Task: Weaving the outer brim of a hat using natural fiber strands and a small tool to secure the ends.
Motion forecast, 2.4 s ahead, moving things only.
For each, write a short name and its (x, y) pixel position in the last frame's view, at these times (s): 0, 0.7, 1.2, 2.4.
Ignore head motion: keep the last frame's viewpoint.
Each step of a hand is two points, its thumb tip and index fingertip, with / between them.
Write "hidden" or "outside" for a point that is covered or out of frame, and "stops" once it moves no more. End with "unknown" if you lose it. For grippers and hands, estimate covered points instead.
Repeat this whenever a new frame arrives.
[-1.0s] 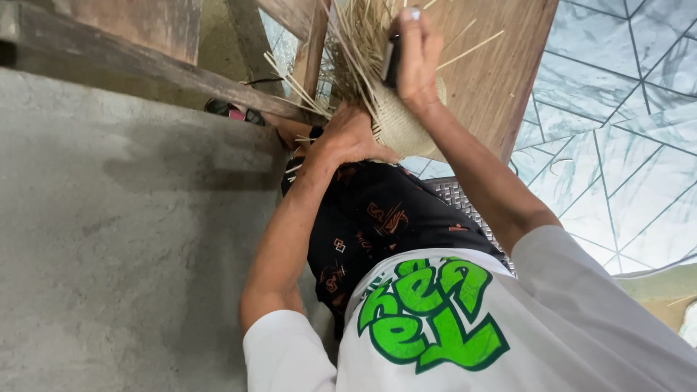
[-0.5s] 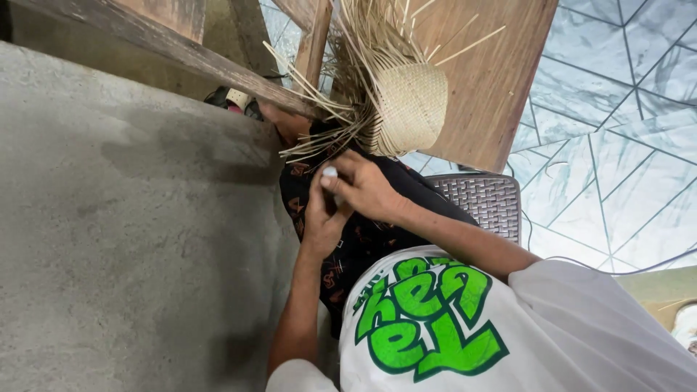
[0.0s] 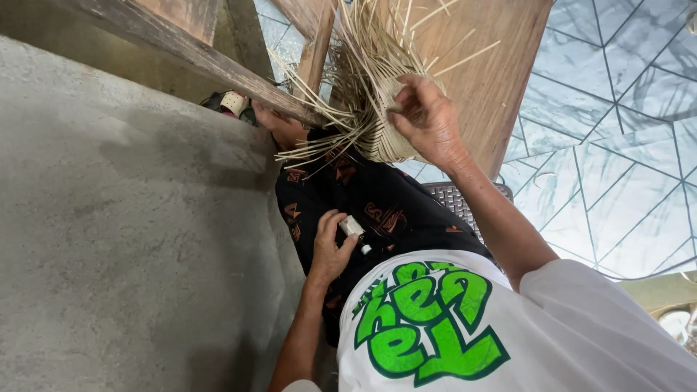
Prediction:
small spray bottle with white cap: (354, 231) (363, 241) (364, 242) (371, 248)
left hand: (355, 244)/(348, 219) (372, 250)/(364, 233) (367, 244)/(363, 230) (387, 260)/(370, 243)
right hand: (388, 118)/(396, 83) (388, 120)/(393, 81) (387, 127)/(381, 79) (423, 82)/(421, 68)

